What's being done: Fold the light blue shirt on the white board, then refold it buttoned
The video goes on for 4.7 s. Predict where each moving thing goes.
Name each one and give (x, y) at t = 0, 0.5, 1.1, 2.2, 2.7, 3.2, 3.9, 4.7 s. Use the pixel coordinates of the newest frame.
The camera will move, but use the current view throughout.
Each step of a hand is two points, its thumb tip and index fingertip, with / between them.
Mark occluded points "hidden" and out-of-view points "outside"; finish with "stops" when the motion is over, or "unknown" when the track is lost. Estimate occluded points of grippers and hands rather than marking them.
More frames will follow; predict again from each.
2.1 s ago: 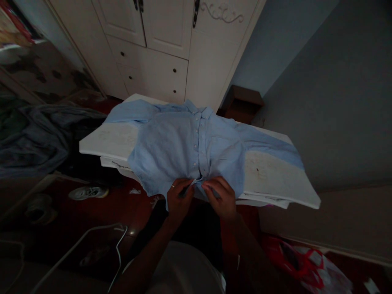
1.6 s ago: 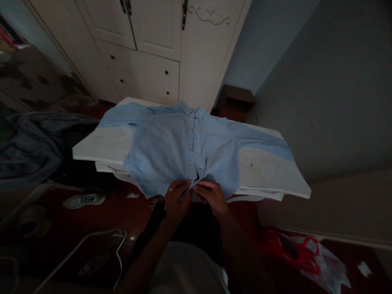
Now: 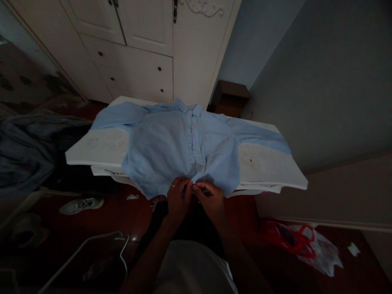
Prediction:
left hand: (190, 183)/(192, 184) (189, 182)/(192, 184) (186, 180)/(189, 183) (187, 181)/(189, 185) (188, 183)/(191, 186) (190, 186)/(193, 184) (191, 184)/(194, 184) (191, 186)/(191, 192)
right hand: (195, 186)/(193, 187) (193, 187)/(191, 185) (192, 181)/(191, 182) (193, 178)/(192, 181) (197, 185)/(193, 186) (194, 186)/(193, 187) (197, 185)/(196, 188) (212, 187)/(213, 195)

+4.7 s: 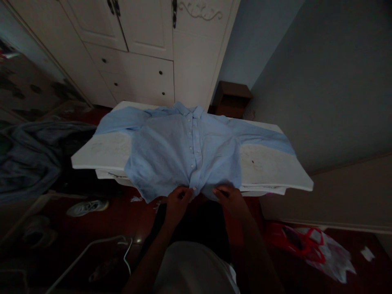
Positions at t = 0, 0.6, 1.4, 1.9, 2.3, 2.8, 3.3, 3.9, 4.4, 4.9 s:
left hand: (192, 188)/(193, 194) (173, 182)/(161, 179) (139, 169)/(128, 169) (183, 179)/(186, 175) (188, 165)/(191, 161) (189, 168)/(192, 163) (190, 168)/(191, 165) (193, 167)/(192, 169) (192, 164)/(195, 164) (191, 163)/(194, 165)
right hand: (213, 189)/(214, 197) (236, 191)/(235, 196) (247, 193)/(246, 197) (223, 182)/(217, 180) (199, 166)/(192, 170) (196, 168)/(197, 170) (197, 164)/(197, 165) (196, 166)/(198, 168) (198, 166)/(196, 169) (196, 165)/(194, 168)

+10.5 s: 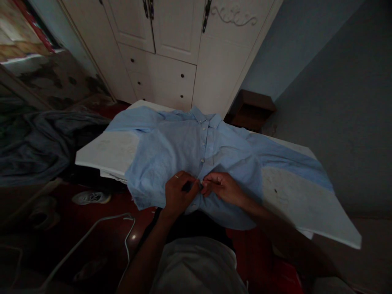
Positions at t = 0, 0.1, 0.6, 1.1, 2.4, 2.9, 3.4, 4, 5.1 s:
light blue button-up shirt: (202, 161) (201, 161) (201, 161) (202, 162) (200, 171) (200, 172) (200, 173) (198, 169) (202, 165)
left hand: (198, 180)/(197, 184) (198, 180)/(196, 184) (200, 182)/(198, 183) (196, 190)/(190, 171) (202, 201)/(189, 173) (159, 182)/(151, 165) (143, 186)/(132, 170) (105, 200)/(113, 208) (196, 163)/(202, 165)
right hand: (201, 182)/(203, 187) (200, 183)/(202, 188) (206, 182)/(204, 181) (242, 194)/(249, 173) (251, 219)/(252, 200) (256, 219)/(253, 201) (243, 185)/(236, 175) (210, 162)/(200, 165) (207, 164)/(204, 166)

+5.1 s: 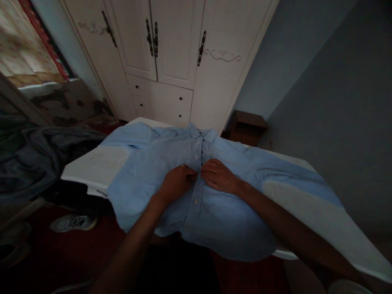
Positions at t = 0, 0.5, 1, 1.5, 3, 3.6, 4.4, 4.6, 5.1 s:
left hand: (192, 176)/(198, 178) (194, 175)/(198, 177) (196, 174)/(200, 177) (197, 174)/(201, 177) (195, 181)/(203, 177) (200, 184)/(199, 166) (198, 181)/(199, 165) (200, 180)/(201, 167) (199, 179)/(201, 170)

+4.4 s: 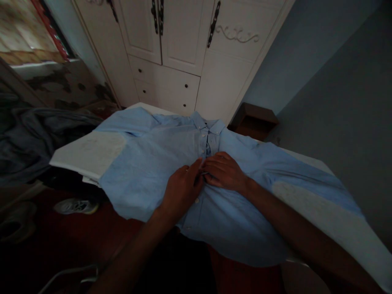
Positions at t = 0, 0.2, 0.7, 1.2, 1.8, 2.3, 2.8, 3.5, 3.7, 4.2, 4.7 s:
left hand: (201, 176)/(203, 159) (203, 177)/(206, 162) (202, 175)/(205, 165) (200, 173)/(202, 168) (198, 173)/(201, 174) (197, 173)/(200, 174) (197, 173)/(200, 173) (198, 173)/(200, 171) (201, 173)/(202, 173) stops

